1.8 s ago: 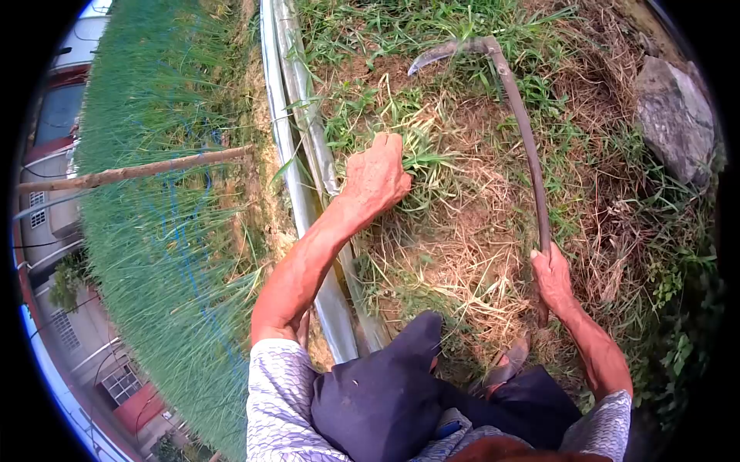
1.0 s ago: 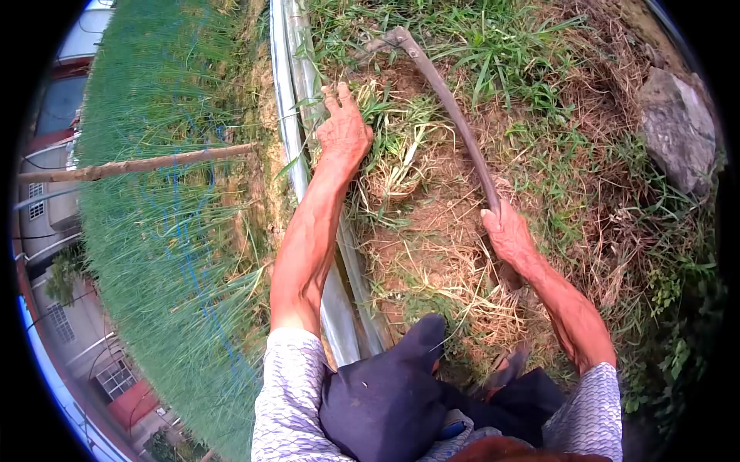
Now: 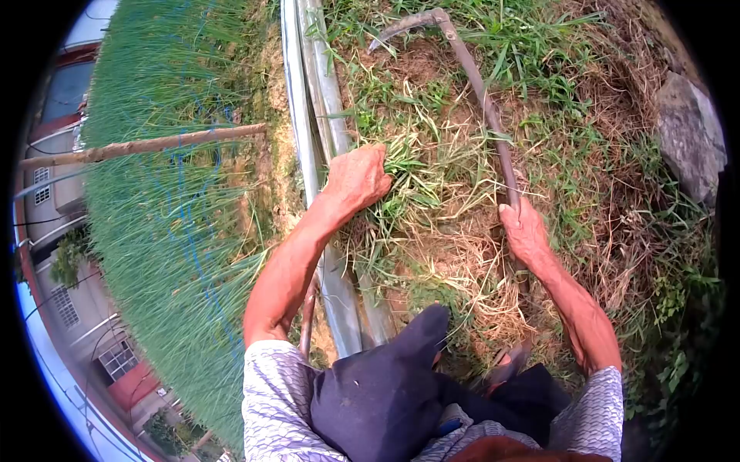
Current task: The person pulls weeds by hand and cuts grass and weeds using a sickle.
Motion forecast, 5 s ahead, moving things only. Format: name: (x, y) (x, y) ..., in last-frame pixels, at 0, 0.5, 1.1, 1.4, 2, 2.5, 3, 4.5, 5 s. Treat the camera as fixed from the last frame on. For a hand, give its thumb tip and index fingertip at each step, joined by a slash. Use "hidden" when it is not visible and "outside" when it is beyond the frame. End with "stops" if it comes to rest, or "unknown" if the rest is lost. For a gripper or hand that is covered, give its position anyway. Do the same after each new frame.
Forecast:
wooden-handled sickle: (490, 113) (486, 130) (463, 175) (506, 144) (532, 237) (494, 191) (543, 191) (600, 260) (595, 262)
tangled bundle of weeds: (414, 179) (408, 148) (393, 153) (414, 156) (457, 280) (419, 194) (454, 238) (401, 101) (434, 162)
left hand: (380, 173)/(374, 161) (364, 133)/(360, 126) (348, 128)/(350, 118) (386, 146)/(373, 107) (421, 286)/(426, 266) (373, 159)/(362, 151) (419, 233)/(425, 219) (366, 137)/(381, 107) (423, 199)/(421, 148)
right hand: (504, 209)/(511, 215) (498, 222)/(504, 227) (496, 270)/(499, 264) (514, 257)/(519, 257) (546, 335)/(550, 333) (511, 283)/(516, 280) (543, 298)/(547, 296) (578, 353)/(581, 355) (561, 357)/(563, 361)

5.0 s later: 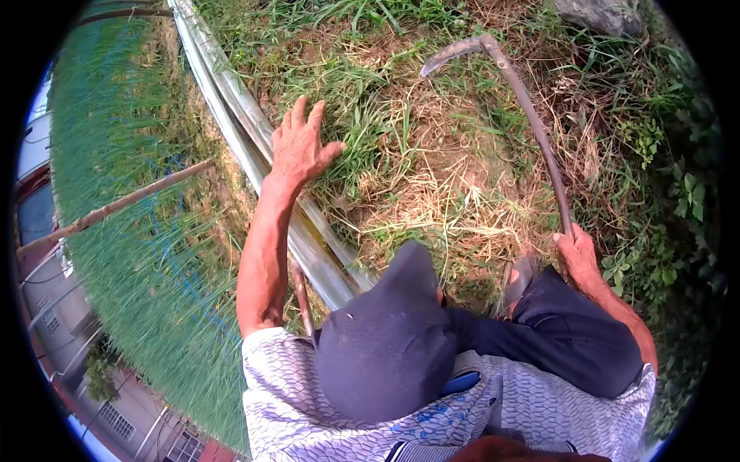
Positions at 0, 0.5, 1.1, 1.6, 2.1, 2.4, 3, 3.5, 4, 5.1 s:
wooden-handled sickle: (539, 132) (470, 83) (181, 120) (211, 119) (259, 82) (271, 76) (287, 62) (307, 65) (334, 75) (288, 52)
small tuft of dry grass: hidden hidden hidden (399, 21) (380, 34) hidden hidden hidden hidden hidden
handful of loose grass: hidden hidden hidden hidden hidden hidden (490, 5) (496, 11) (520, 155) (361, 86)
left hand: (342, 146)/(322, 107) (345, 138)/(352, 89) (111, 155)/(137, 146) (154, 125)/(177, 129) (199, 69)/(219, 83) (216, 58)/(234, 72) (240, 38)/(255, 53) (253, 31)/(268, 47) (277, 18)/(287, 37) (224, 6)/(243, 17)
right hand: (557, 238)/(563, 243) (535, 237)/(554, 234) (399, 64)/(396, 51) (403, 27)/(417, 25) (394, 38)/(408, 47) (443, 60)/(459, 53) (488, 11)/(497, 18) outside/(514, 9) (523, 188)/(530, 196) (413, 112)/(400, 98)

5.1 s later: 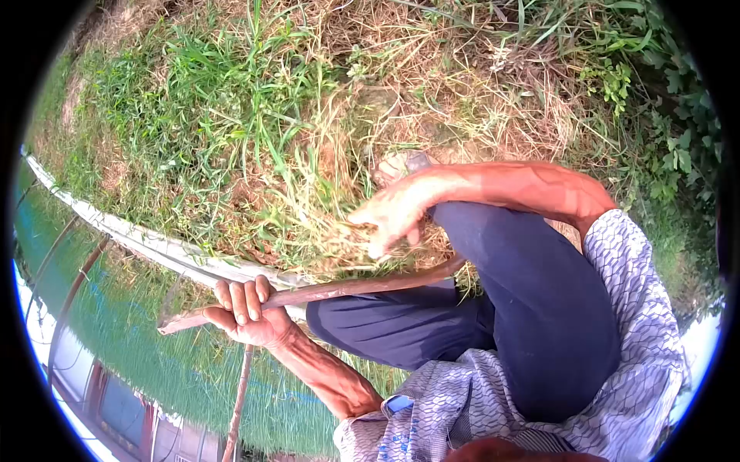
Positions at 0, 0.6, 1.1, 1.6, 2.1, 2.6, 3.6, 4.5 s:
wooden-handled sickle: (283, 298) (176, 125) (430, 47) (370, 53) (361, 52) (399, 74) (369, 34) (363, 46)
long-bladed weed clump: hidden hidden (257, 31) (245, 45) (243, 43) (243, 41) (241, 51) (235, 51)
left hand: (200, 312)/(225, 309) (181, 118)/(212, 91) (273, 81)/(274, 60) (248, 96)/(246, 103) (255, 97)/(253, 105) (256, 100)/(254, 107) (256, 104)/(255, 113) (254, 105)/(256, 115)
right hand: (391, 223)/(368, 205) (387, 148)/(400, 132) (484, 138)/(488, 148) (432, 121)/(444, 128) (419, 124)/(432, 135) (453, 143)/(461, 148) (407, 97)/(423, 108) (413, 107)/(426, 117)

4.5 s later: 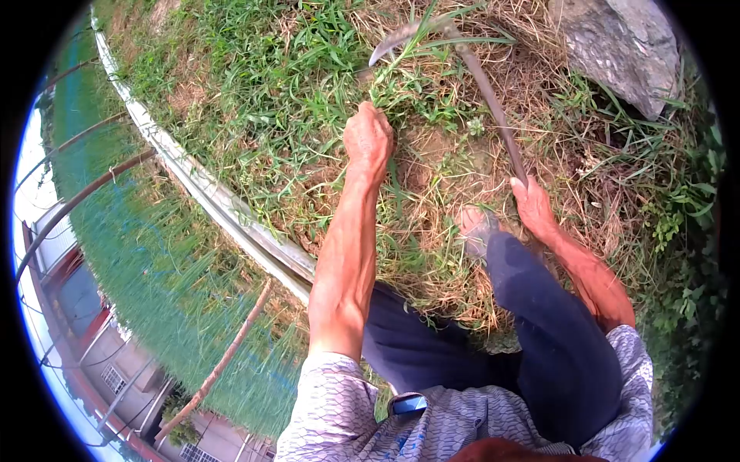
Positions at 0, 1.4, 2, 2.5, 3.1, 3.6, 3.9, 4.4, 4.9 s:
wooden-handled sickle: (493, 104) (480, 128) (507, 81) (517, 83) (484, 105) (516, 178) (500, 81) (423, 76) (431, 66)
long-bladed weed clump: (399, 55) (400, 78) (420, 58) (420, 58) (408, 121) (412, 173) (404, 213) (353, 197) (360, 121)
left hand: (379, 108)/(375, 118) (379, 126)/(373, 135) (380, 139)/(373, 149) (377, 118)/(367, 102) (382, 155)/(373, 132) (387, 184)/(379, 184) (376, 233)/(363, 227) (341, 213)/(331, 204) (338, 127)/(314, 79)
right hand: (512, 180)/(515, 191) (505, 198)/(510, 200) (516, 168)/(519, 178) (523, 171)/(527, 181) (514, 190)/(518, 196) (546, 251)/(550, 250) (520, 170)/(524, 182) (457, 145)/(469, 150) (467, 140)/(476, 149)

